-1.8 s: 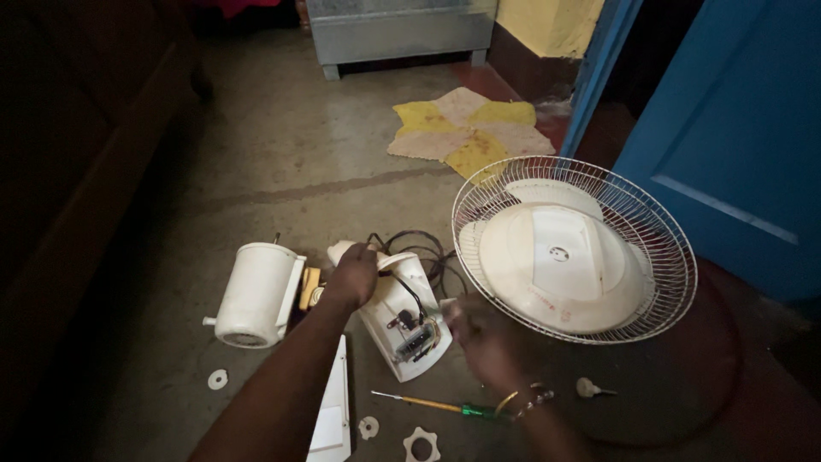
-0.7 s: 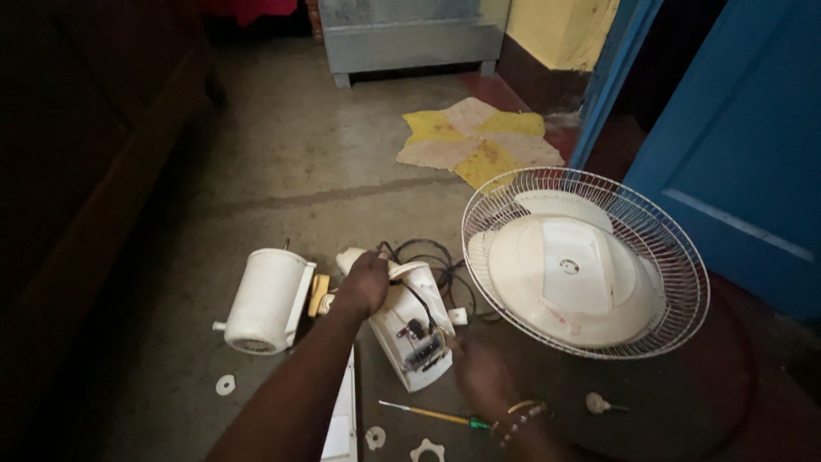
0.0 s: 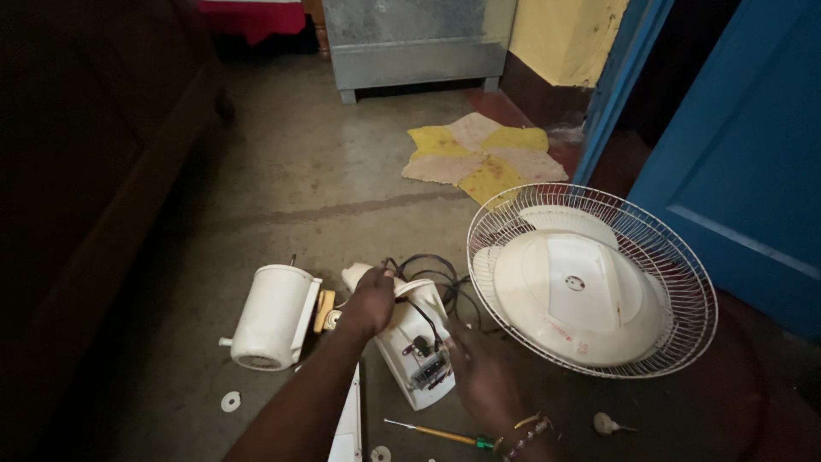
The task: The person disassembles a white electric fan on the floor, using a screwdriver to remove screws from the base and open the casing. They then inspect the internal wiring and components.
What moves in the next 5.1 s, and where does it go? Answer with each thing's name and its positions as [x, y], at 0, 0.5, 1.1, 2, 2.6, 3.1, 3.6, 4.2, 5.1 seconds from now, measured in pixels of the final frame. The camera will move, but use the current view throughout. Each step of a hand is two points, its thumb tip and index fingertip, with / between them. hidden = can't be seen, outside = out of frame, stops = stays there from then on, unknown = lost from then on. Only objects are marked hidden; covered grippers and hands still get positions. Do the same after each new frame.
small cleaning brush: [453, 332] [436, 328] [415, 331] [404, 350] [405, 308] [462, 306] [440, 341] [441, 333] [443, 339]
left hand: [388, 270]/[386, 269] [384, 273]/[383, 273] [394, 290]/[390, 270] [391, 287]/[393, 276] [392, 294]/[404, 270] [407, 283]/[415, 265] [403, 290]/[399, 278] [395, 290]/[392, 279] [394, 285]/[393, 281]
right hand: [450, 343]/[448, 333] [455, 319]/[437, 317] [451, 323]/[432, 322] [425, 335]/[408, 338] [400, 297]/[411, 303] [468, 323]/[469, 315] [454, 349]/[449, 341] [449, 348]/[442, 342] [454, 342]/[448, 344]

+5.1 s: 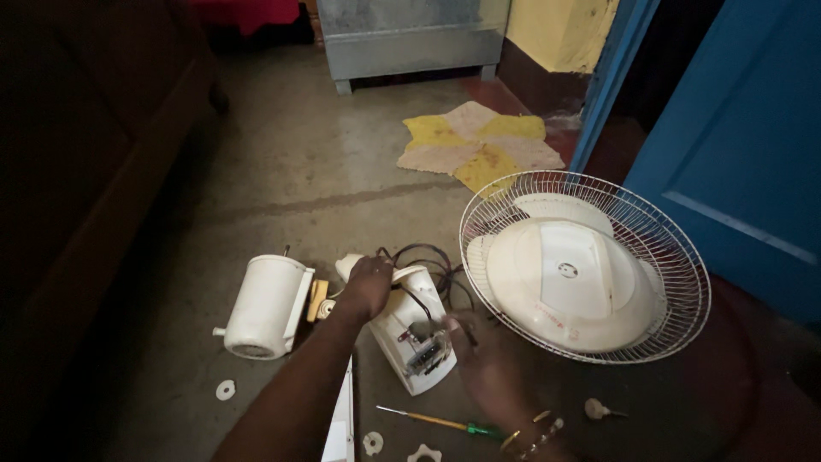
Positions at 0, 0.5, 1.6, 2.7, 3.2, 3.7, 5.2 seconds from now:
small cleaning brush: [437, 327] [439, 343] [441, 322] [434, 307] [440, 309] [440, 333] [453, 314]
right hand: [448, 330]/[442, 332] [444, 338]/[444, 340] [457, 321]/[454, 324] [452, 315]/[446, 307] [445, 322]/[450, 312] [440, 331]/[445, 323] [462, 331]/[455, 322]

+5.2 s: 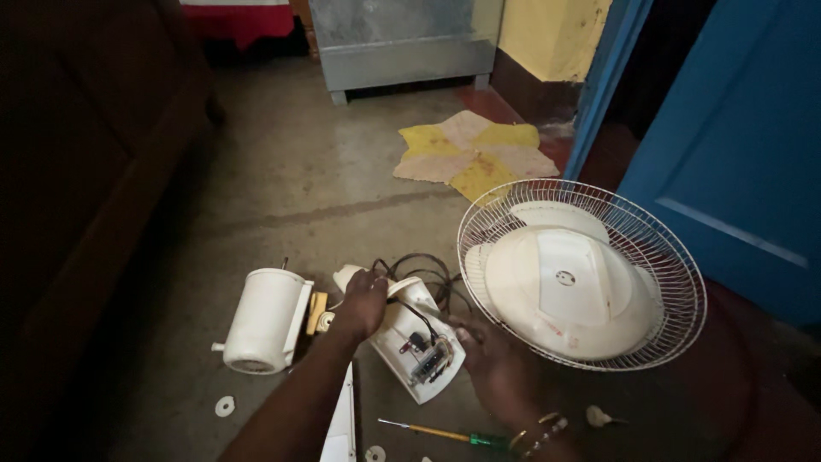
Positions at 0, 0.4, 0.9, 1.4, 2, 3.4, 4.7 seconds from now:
small cleaning brush: [453, 323] [458, 341] [466, 337] [454, 333] [474, 333] [466, 337] [434, 382]
right hand: [461, 340]/[454, 331] [470, 340]/[473, 332] [474, 341]/[471, 335] [461, 344]/[462, 327] [477, 334]/[479, 336] [482, 331]/[480, 339] [443, 366]/[436, 369]

